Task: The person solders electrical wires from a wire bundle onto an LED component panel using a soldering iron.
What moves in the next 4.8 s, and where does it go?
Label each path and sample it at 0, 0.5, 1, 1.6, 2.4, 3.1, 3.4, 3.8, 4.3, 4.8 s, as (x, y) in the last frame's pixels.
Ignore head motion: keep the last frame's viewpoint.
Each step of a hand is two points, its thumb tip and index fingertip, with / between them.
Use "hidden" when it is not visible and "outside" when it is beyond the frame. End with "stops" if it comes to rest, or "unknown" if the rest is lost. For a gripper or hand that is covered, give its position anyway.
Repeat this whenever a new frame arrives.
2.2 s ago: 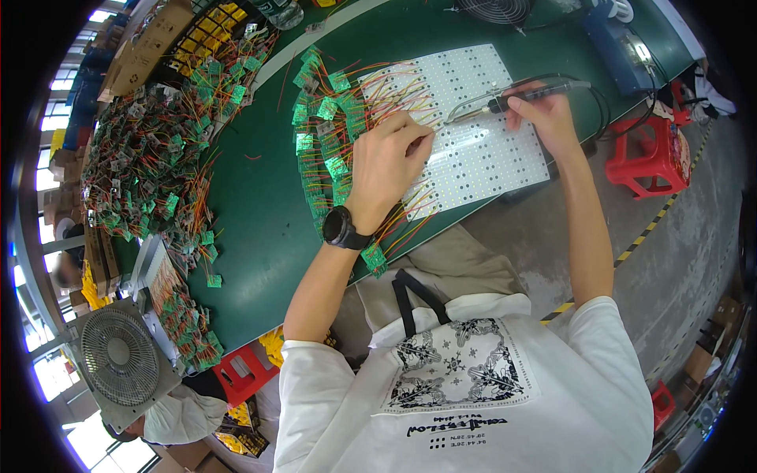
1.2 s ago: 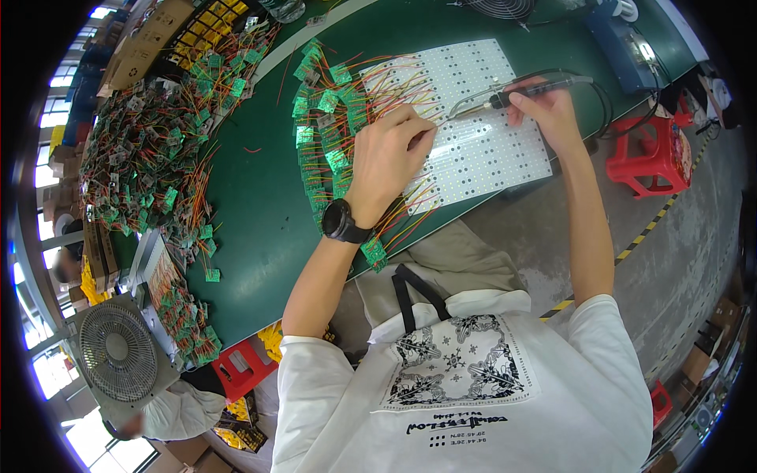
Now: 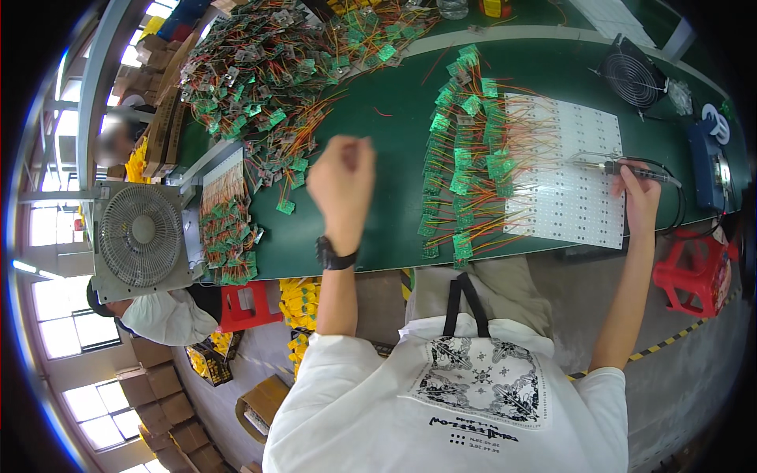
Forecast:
small green circuit board with wires: (297, 180) (300, 186) (306, 210) (351, 226) hidden hidden hidden hidden hidden hidden
left hand: (365, 144)/(356, 151) (293, 183)/(282, 185) (300, 203)/(286, 186) (347, 201)/(345, 191) (538, 169)/(533, 166) (538, 173)/(538, 168) (538, 171)/(536, 166) (538, 173)/(536, 167) (538, 172)/(536, 166) (541, 168)/(539, 159)

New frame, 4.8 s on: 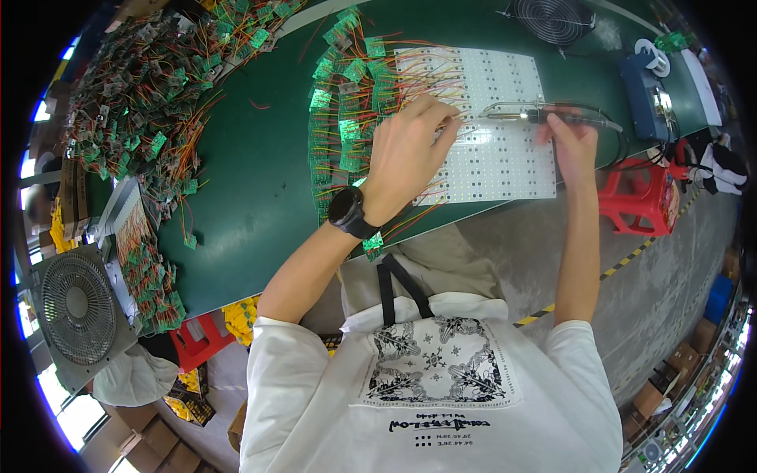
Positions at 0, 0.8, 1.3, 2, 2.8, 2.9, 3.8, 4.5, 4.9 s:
small green circuit board with wires: (189, 240) (189, 240) (189, 240) (189, 240) (189, 240) (189, 240) (213, 254) hidden hidden
left hand: (452, 126)/(448, 117) (459, 132)/(452, 129) (460, 131)/(453, 129) (460, 134)/(453, 133) (389, 116)/(378, 89) (283, 137)/(274, 123) (210, 231)/(217, 220) (453, 142)/(451, 142) (449, 143)/(448, 140)

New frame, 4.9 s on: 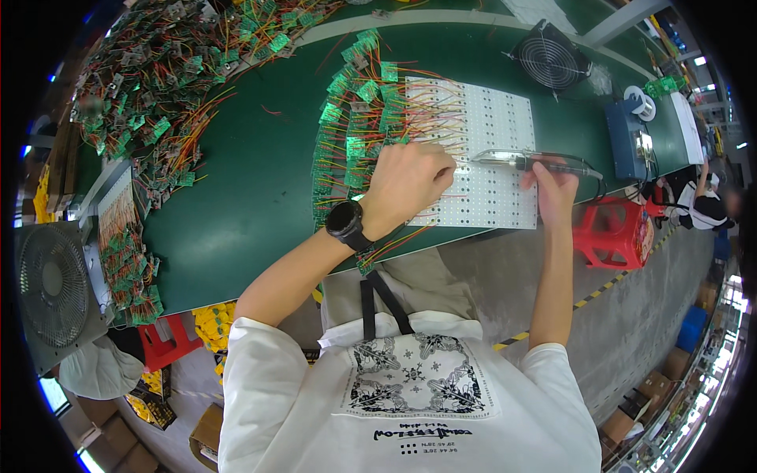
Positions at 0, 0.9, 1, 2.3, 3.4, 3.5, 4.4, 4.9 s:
left hand: (446, 171)/(445, 168) (445, 171)/(445, 168) (445, 170)/(444, 168) (464, 182)/(448, 186) (451, 178)/(448, 175) (450, 178)/(448, 174) (449, 177)/(446, 175) (452, 175)/(454, 158)

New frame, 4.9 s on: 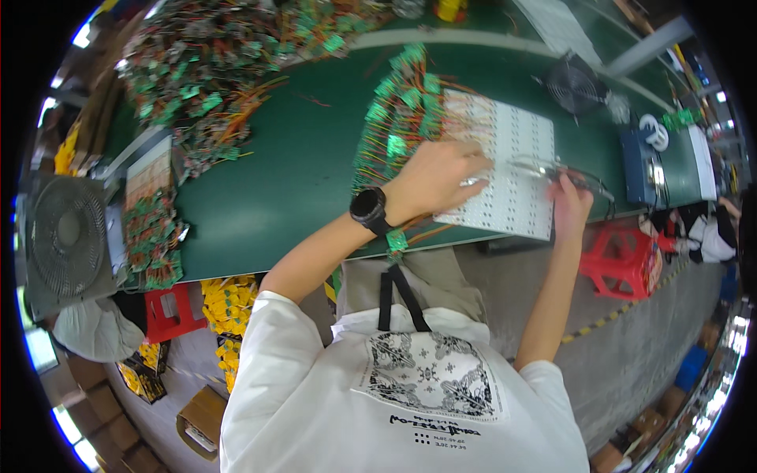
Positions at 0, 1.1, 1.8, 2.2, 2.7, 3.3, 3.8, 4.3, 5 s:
soldering iron: (564, 179) (527, 134) (552, 126) (553, 124) (557, 133) (549, 141) (550, 142) (547, 151) (542, 158)
white LED panel with wired boards: (497, 163) (478, 134) stops
small green circuit board with wires: hidden hidden (250, 167) (268, 189) (330, 188) hidden hidden hidden hidden
left hand: (478, 182)/(481, 168) (382, 197)/(388, 167) (260, 168)/(252, 164) (274, 181)/(259, 173) (325, 156)/(326, 155) (467, 133)/(457, 130) (458, 161)/(457, 154) (464, 153)/(462, 149) (463, 153)/(463, 149)
right hand: (562, 175)/(561, 167) (528, 131)/(525, 127) (550, 122)/(545, 118) (551, 120)/(546, 117) (553, 128)/(550, 127) (546, 137)/(543, 136) (546, 138)/(545, 135) (542, 150)/(542, 144) (538, 157)/(537, 150)

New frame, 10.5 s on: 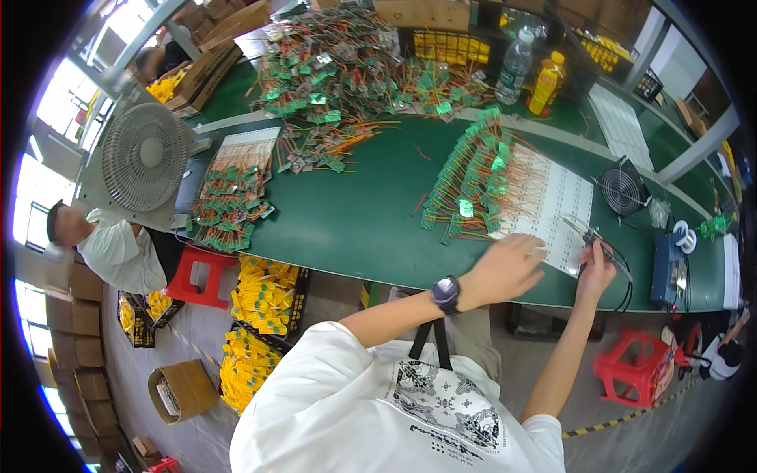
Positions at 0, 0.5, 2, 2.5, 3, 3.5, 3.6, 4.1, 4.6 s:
soldering iron: (597, 242) (598, 244) (603, 248) (593, 246) (594, 239) (589, 241) (590, 241) (593, 245) (582, 248)
left hand: (540, 274)/(541, 254) (333, 162)/(317, 165) (526, 228)/(526, 222) (530, 231)/(530, 227) (525, 227)/(523, 223) stops
right hand: (598, 242)/(598, 238) (595, 241)/(594, 236) (601, 244)/(601, 240) (591, 245)/(591, 244) (592, 237)/(590, 237) (587, 238)/(586, 236) (589, 237)/(589, 236) (590, 244)/(591, 239) (580, 247)/(579, 242)

